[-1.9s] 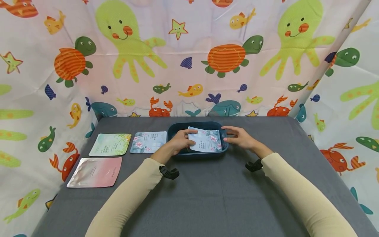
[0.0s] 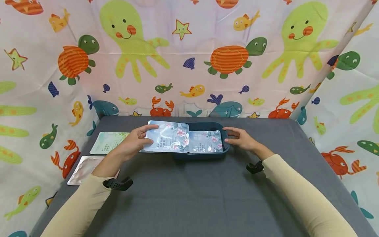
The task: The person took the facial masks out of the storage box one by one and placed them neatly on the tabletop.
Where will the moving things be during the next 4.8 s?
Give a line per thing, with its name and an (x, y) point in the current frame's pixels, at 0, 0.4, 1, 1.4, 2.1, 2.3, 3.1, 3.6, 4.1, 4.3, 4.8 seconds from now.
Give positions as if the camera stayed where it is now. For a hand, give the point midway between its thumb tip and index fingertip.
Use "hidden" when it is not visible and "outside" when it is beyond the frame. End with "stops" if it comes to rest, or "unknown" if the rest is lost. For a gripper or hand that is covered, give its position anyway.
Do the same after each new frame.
blue floral facial mask packet: (166, 137) (153, 141) (133, 148) (133, 159) (146, 165) (146, 166) (148, 168) (152, 168) stops
left hand: (159, 134) (145, 137) (126, 145) (127, 155) (136, 165) (137, 165) (139, 165) (132, 158) (136, 151) (141, 145) (162, 134)

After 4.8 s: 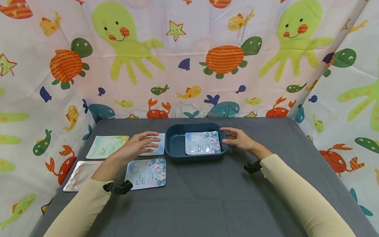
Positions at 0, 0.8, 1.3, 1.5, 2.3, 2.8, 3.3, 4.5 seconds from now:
blue floral facial mask packet: (203, 143) (203, 143) (203, 143) (203, 143) (204, 143) (201, 142) (193, 136) (139, 140)
left hand: (159, 136) (184, 134) (190, 134) (192, 135) (195, 134) (195, 136) (184, 130) (134, 135)

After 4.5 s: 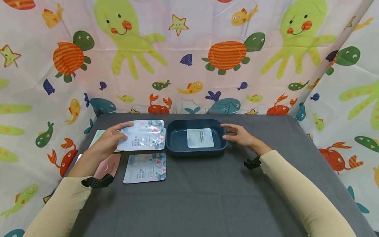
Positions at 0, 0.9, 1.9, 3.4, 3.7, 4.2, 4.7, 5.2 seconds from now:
blue floral facial mask packet: (140, 135) (100, 164) (82, 202) (68, 202) stops
left hand: (135, 130) (95, 156) (74, 191) (78, 167) (90, 158) (109, 143) (132, 131) (156, 126)

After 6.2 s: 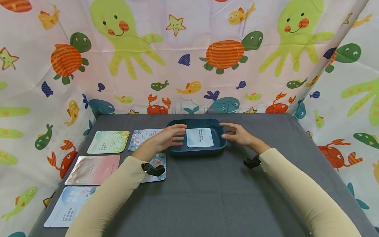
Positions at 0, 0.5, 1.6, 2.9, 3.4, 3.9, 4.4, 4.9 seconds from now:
small pale blue facial mask packet: (200, 138) (200, 138) (206, 138) (191, 133) (179, 135) (166, 141) (155, 148) (144, 159)
left hand: (187, 128) (192, 128) (201, 134) (186, 128) (174, 131) (161, 137) (150, 144) (139, 154)

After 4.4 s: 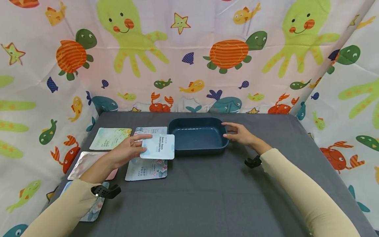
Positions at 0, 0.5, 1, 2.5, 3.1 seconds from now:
small pale blue facial mask packet: (158, 146) (146, 156) (140, 168) (143, 201) (143, 200)
left hand: (153, 142) (142, 151) (135, 162) (136, 190) (127, 181)

